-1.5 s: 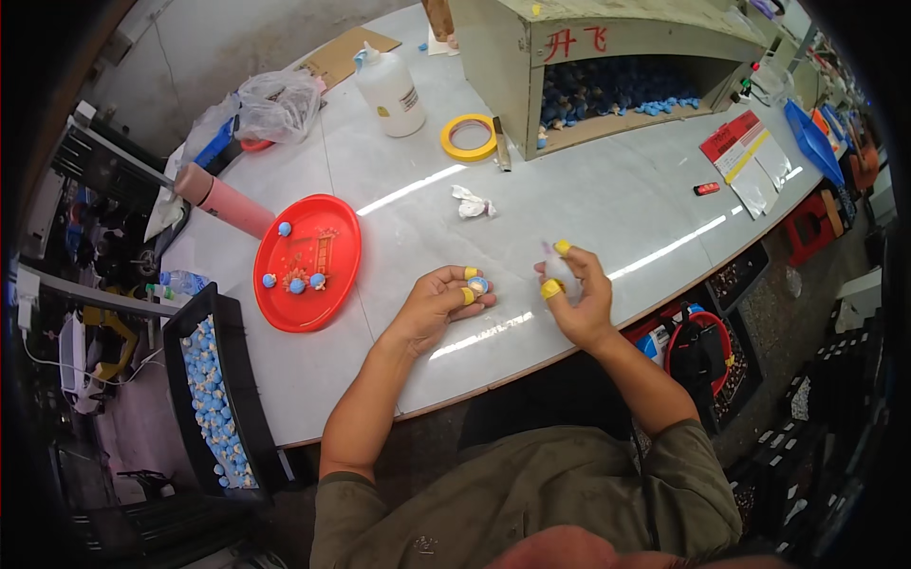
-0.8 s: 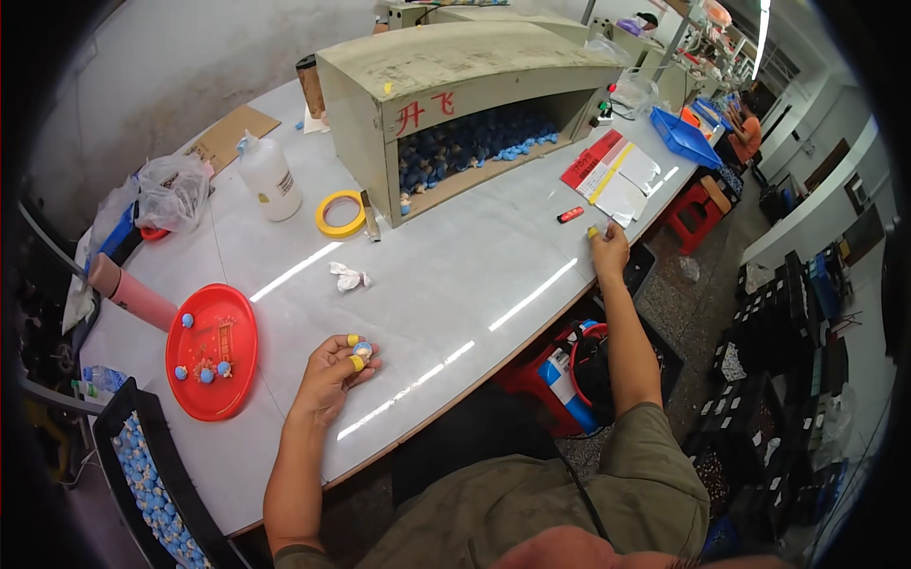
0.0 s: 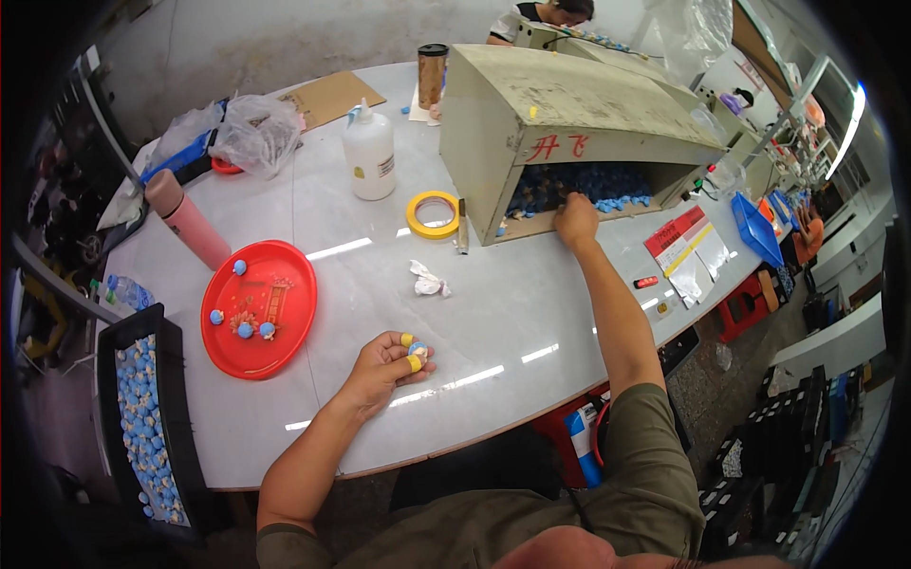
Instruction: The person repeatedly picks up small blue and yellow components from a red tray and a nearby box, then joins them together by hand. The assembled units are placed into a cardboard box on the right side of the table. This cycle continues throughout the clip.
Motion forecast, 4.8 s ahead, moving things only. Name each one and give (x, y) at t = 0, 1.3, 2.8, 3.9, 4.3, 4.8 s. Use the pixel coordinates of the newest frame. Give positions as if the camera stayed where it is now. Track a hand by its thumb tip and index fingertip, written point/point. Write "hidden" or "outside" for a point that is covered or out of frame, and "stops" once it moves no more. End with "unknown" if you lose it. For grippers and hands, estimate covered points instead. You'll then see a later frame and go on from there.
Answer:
round blue toy figure: (419, 351) (410, 331) (410, 342) (413, 347) (409, 332) (408, 327)
left hand: (420, 355)/(417, 341) (403, 329)/(411, 321) (403, 330)/(414, 333) (412, 337)/(415, 341) (403, 329)/(406, 329) (400, 326)/(404, 320)
right hand: (565, 208)/(568, 199) (427, 332)/(422, 313) (413, 330)/(422, 333) (422, 330)/(429, 342) (420, 320)/(421, 330) (420, 323)/(413, 320)

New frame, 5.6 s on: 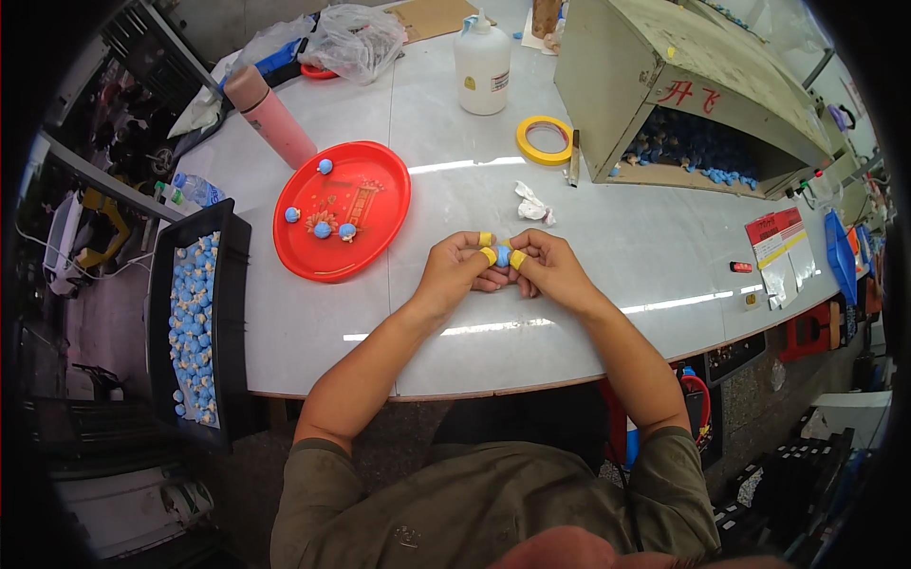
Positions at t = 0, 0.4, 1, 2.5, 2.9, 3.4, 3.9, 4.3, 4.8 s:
small clear glue bottle: (750, 299) (750, 299) (750, 299) (750, 299) (750, 299) (750, 299) (750, 299) (750, 299) (700, 264)
round blue toy figure: (501, 256) (503, 257) (503, 257) (341, 193) stops
round blue toy figure: hidden hidden hidden hidden hidden (625, 205) (508, 264) (500, 270) (508, 278)
left hand: (494, 252)/(498, 250) (492, 258)/(497, 257) (493, 254)/(498, 261) (458, 236)/(474, 233) (465, 237)/(480, 233) (497, 250)/(504, 248) (500, 259)/(513, 263) (490, 260)/(504, 261) (508, 282)/(513, 265)
right hand: (513, 257)/(507, 254) (512, 257)/(508, 259) (514, 257)/(511, 262) (653, 165)/(657, 155) (654, 166)/(664, 163) (622, 211)/(629, 199) (537, 289)/(543, 259) (732, 306)/(754, 311) (688, 265)/(695, 255)

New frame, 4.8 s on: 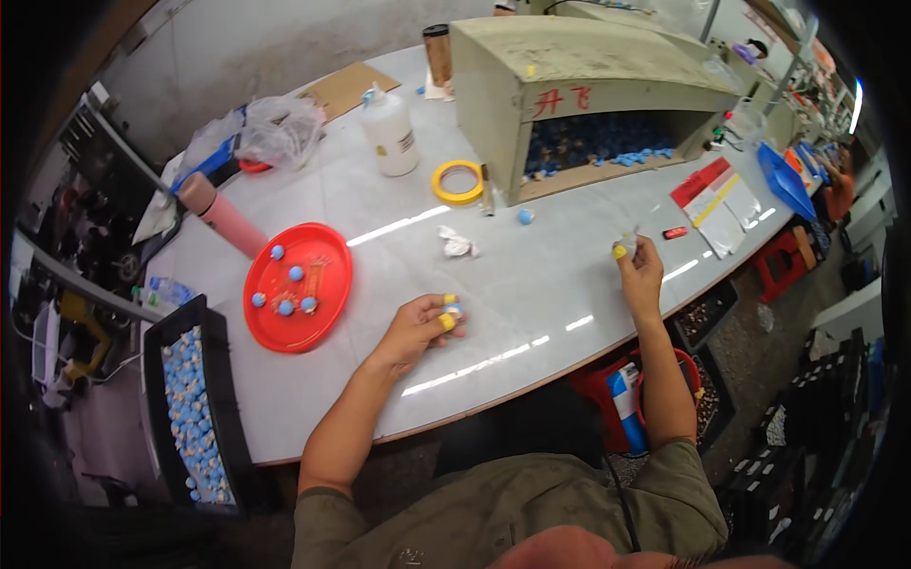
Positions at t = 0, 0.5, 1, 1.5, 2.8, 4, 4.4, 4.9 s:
small clear glue bottle: (629, 245) (501, 321) (499, 328) (497, 336) (494, 341) (692, 253) (682, 255) (682, 255)
round blue toy figure: (453, 313) (463, 323) (466, 330) (465, 327) (463, 326) (451, 319) stops
left hand: (453, 316)/(455, 300) (463, 328)/(466, 315) (467, 337)/(472, 323) (465, 328)/(468, 320) (466, 326)/(468, 319) (456, 319)/(457, 306) stops
right hand: (619, 250)/(623, 239) (492, 327)/(492, 308) (488, 331)/(491, 317) (486, 338)/(489, 326) (485, 344)/(488, 326) (682, 253)/(693, 252) (649, 228)/(652, 219) (604, 166)/(608, 157)

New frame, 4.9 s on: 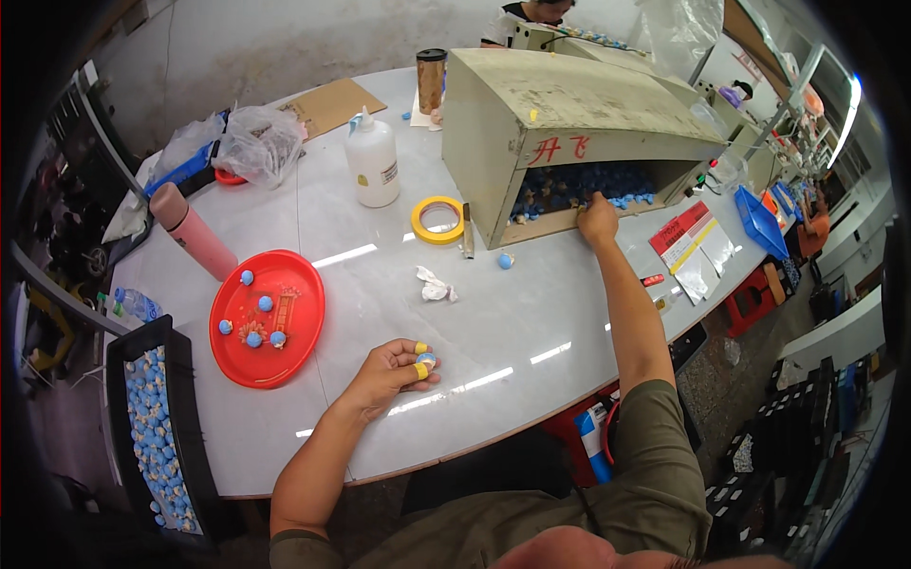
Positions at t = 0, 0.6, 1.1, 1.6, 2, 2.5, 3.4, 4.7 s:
round blue toy figure: (426, 361) (412, 334) (410, 335) (412, 337) (414, 337) (418, 334) (432, 345) (434, 350)
small blue plastic piece: hidden (463, 314) (428, 332) (432, 328) (421, 330) (426, 331) hidden hidden
left hand: (428, 366)/(428, 353) (413, 337)/(412, 326) (412, 338)/(410, 326) (415, 340)/(412, 328) (416, 341)/(411, 331) (410, 338)/(414, 330) (422, 347)/(428, 338) (428, 350)/(433, 343)
right hand: (586, 209)/(590, 200) (468, 314)/(458, 304) (436, 337)/(425, 326) (441, 330)/(435, 323) (430, 344)/(423, 330) (430, 345)/(429, 329) (448, 350)/(440, 333) (450, 352)/(442, 339)

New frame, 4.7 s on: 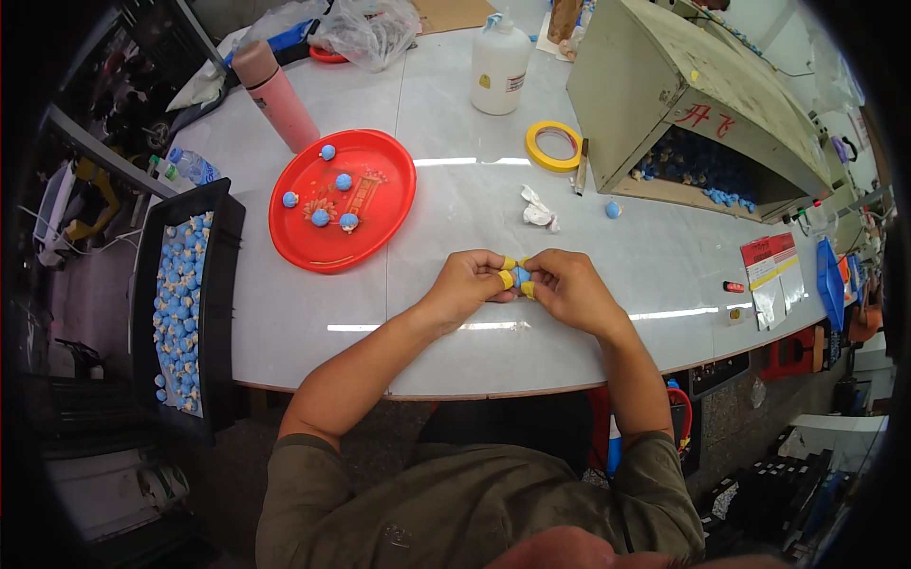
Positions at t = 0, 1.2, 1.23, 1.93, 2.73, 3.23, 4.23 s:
round blue toy figure: (518, 277) (511, 268) (509, 267) (498, 270) (498, 243) (505, 244) (498, 251)
left hand: (512, 275)/(517, 270) (503, 259)/(508, 264) (502, 258)/(507, 263) (489, 251)/(494, 262) (479, 232)/(482, 234) (489, 244)/(493, 238) (483, 243)/(489, 242)
right hand: (536, 285)/(531, 269) (506, 273)/(515, 270) (507, 269)/(515, 270) (503, 253)/(504, 266) (505, 243)/(503, 239) (507, 246)/(503, 237) (506, 253)/(497, 251)

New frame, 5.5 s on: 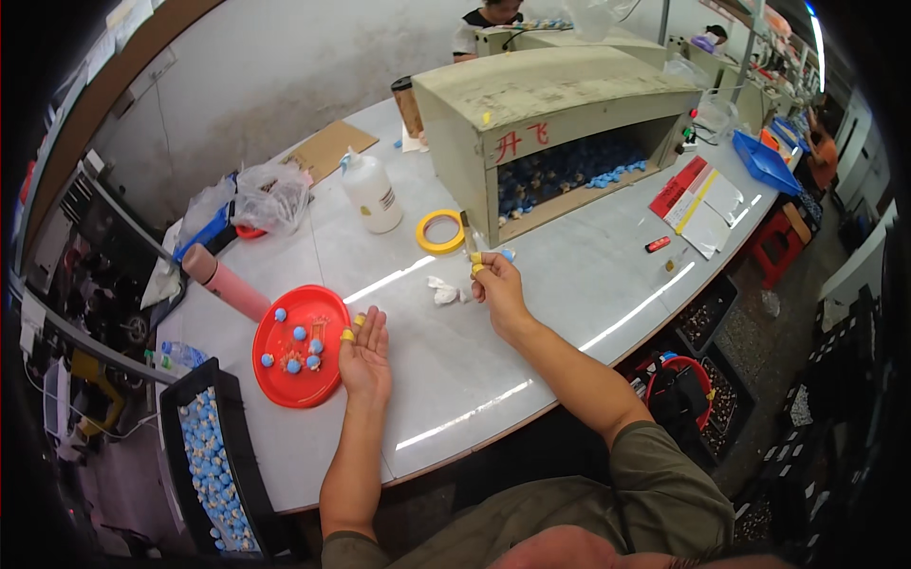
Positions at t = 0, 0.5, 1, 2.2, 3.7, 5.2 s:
small clear glue bottle: (669, 265) (669, 265) (669, 265) (564, 289) (498, 375) (494, 384)
round blue toy figure: hidden hidden (497, 264) (445, 353) (465, 375) (462, 372)
left hand: (347, 329)/(362, 313) (392, 335)/(402, 324) (423, 340)/(431, 331) (439, 352)/(445, 347) (465, 376)/(470, 367) (463, 372)/(466, 364)
right hand: (475, 268)/(473, 262) (530, 222)/(532, 207) (495, 270)/(499, 251) (559, 295)/(562, 278) (486, 377)/(488, 366) (484, 383)/(487, 371)

